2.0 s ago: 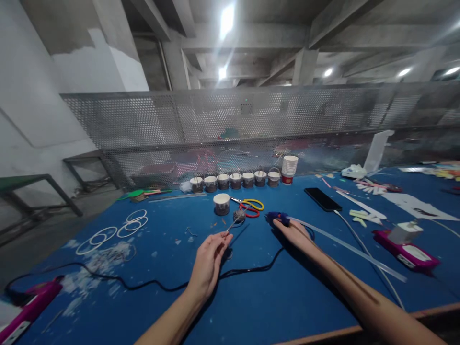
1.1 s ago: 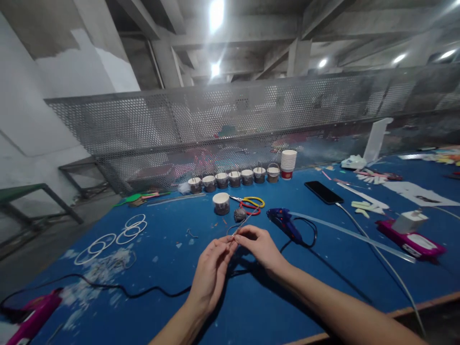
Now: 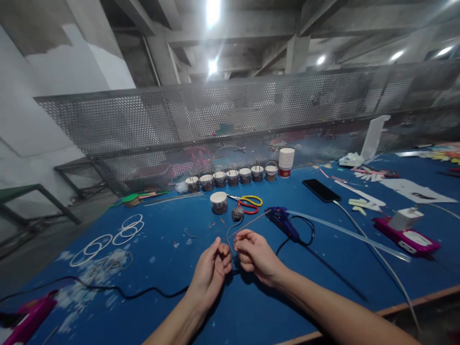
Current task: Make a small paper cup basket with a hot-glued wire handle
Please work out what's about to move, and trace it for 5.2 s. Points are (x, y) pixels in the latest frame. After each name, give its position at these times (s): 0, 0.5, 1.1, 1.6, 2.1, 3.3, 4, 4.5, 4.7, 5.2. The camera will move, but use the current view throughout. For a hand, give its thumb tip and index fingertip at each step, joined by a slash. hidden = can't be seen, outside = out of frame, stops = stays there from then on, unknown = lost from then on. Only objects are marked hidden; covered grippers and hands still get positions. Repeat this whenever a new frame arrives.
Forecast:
thin wire piece: (245, 227) (247, 225) (242, 230) (237, 231) (235, 232) (254, 259) (253, 273) (244, 251) (239, 246) (236, 242)
left hand: (222, 236)/(222, 250) (223, 239)/(223, 251) (235, 249)/(231, 251) (232, 245)/(232, 254) (230, 242)/(231, 249) (222, 238)/(223, 251) (229, 240)/(224, 256) (229, 239)/(223, 242) (244, 250)/(242, 254) (239, 247)/(234, 248)
right hand: (234, 245)/(239, 239) (237, 233)/(236, 231) (242, 229)/(242, 233) (236, 235)/(241, 240) (235, 237)/(240, 242) (229, 254)/(235, 259) (238, 263)/(241, 267) (237, 243)/(239, 247) stops

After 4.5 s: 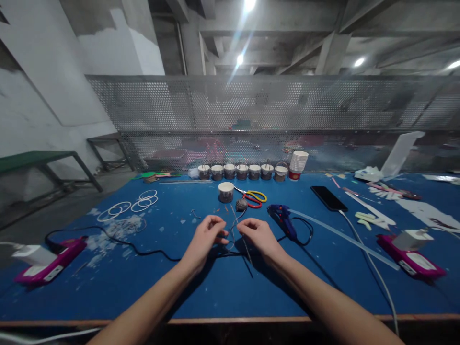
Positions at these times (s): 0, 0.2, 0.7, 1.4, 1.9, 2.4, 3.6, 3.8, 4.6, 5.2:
thin wire piece: (242, 235) (238, 230) (236, 225) (236, 236) (232, 235) (234, 250) (225, 253) (224, 252) (218, 238) (220, 244)
left hand: (230, 222)/(225, 224) (242, 234)/(240, 238) (239, 230)/(233, 231) (237, 243)/(227, 252) (228, 244)/(221, 253) (232, 255)/(233, 266) (218, 261)/(217, 266) (220, 258)/(219, 260) (216, 244)/(210, 251) (215, 251)/(218, 257)
right hand: (237, 227)/(239, 231) (236, 226)/(238, 230) (234, 226)/(236, 231) (242, 244)/(236, 230) (237, 251)/(234, 254) (239, 241)/(239, 245) (226, 246)/(225, 250) (228, 250)/(227, 252) (224, 239)/(221, 243) (222, 238)/(224, 242)

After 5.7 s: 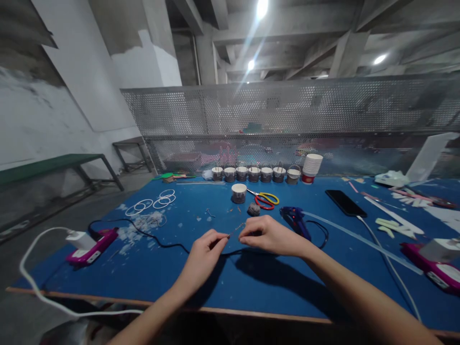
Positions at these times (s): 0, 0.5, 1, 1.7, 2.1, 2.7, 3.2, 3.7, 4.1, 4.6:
blue hot glue gun: (295, 218) (295, 218) (295, 218) (295, 218) (295, 218) (295, 218) (295, 218) (292, 212) (271, 229) (266, 234)
thin wire piece: (234, 233) (232, 240) (233, 240) (233, 239) (235, 247) (237, 235) (234, 218) (241, 214) (242, 217) (245, 220)
left hand: (227, 238)/(232, 243) (226, 244)/(226, 250) (228, 244)/(230, 252) (227, 242)/(230, 251) (227, 250)/(228, 258) (236, 239)/(236, 247) (236, 224)/(232, 228) (243, 216)/(239, 220) (244, 220)/(240, 227) (245, 223)/(244, 230)
right hand: (240, 242)/(238, 246) (240, 240)/(239, 246) (239, 235)/(236, 238) (241, 244)/(238, 250) (239, 240)/(238, 246) (242, 245)/(242, 252) (256, 234)/(251, 233) (286, 218)/(287, 220) (264, 236)/(267, 239) (262, 243)/(262, 245)

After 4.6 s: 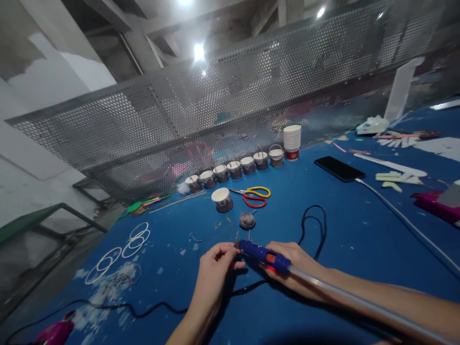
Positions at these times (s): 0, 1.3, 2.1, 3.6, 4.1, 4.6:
blue hot glue gun: (267, 257) (270, 253) (270, 256) hidden (299, 208) (299, 208)
thin wire piece: (236, 241) (236, 241) (234, 241) (227, 240) (238, 259) (233, 246)
left hand: (238, 246)/(240, 253) (238, 246)/(238, 257) (237, 246)/(238, 255) (230, 249)/(231, 254) (242, 265)/(242, 272) (234, 255)/(231, 260)

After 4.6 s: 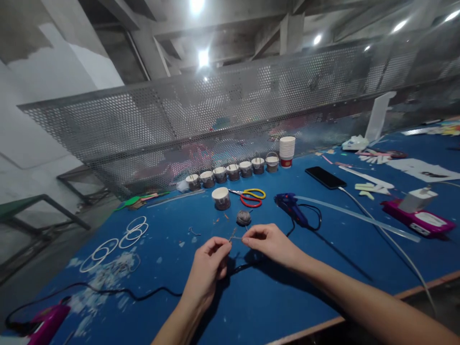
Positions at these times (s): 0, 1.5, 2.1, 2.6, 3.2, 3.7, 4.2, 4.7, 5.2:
left hand: (233, 242)/(230, 248) (236, 245)/(228, 249) (239, 246)/(230, 251) (239, 246)/(230, 255) (240, 246)/(232, 255) (238, 243)/(239, 254) (240, 247)/(233, 251) (240, 247)/(236, 258) (238, 247)/(238, 249)

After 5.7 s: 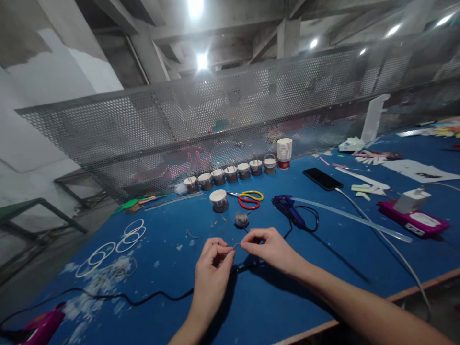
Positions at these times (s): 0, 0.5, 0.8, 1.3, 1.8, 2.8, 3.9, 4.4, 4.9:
blue hot glue gun: (287, 208) (287, 208) (287, 208) (287, 208) (287, 208) (292, 202) (253, 229) (257, 225) (259, 226)
left hand: (235, 250)/(233, 258) (234, 250)/(239, 254) (234, 252)/(234, 260) (239, 249)/(239, 256) (230, 243)/(229, 247) (229, 255)/(243, 256) (234, 246)/(232, 251) (235, 247)/(231, 251) (236, 246)/(235, 244)
right hand: (242, 245)/(241, 252) (242, 246)/(241, 252) (241, 247)/(240, 254) (244, 239)/(240, 243) (300, 220)/(301, 221) (279, 213)/(274, 212) (243, 242)/(244, 241) (245, 238)/(246, 237) (249, 235)/(249, 234)

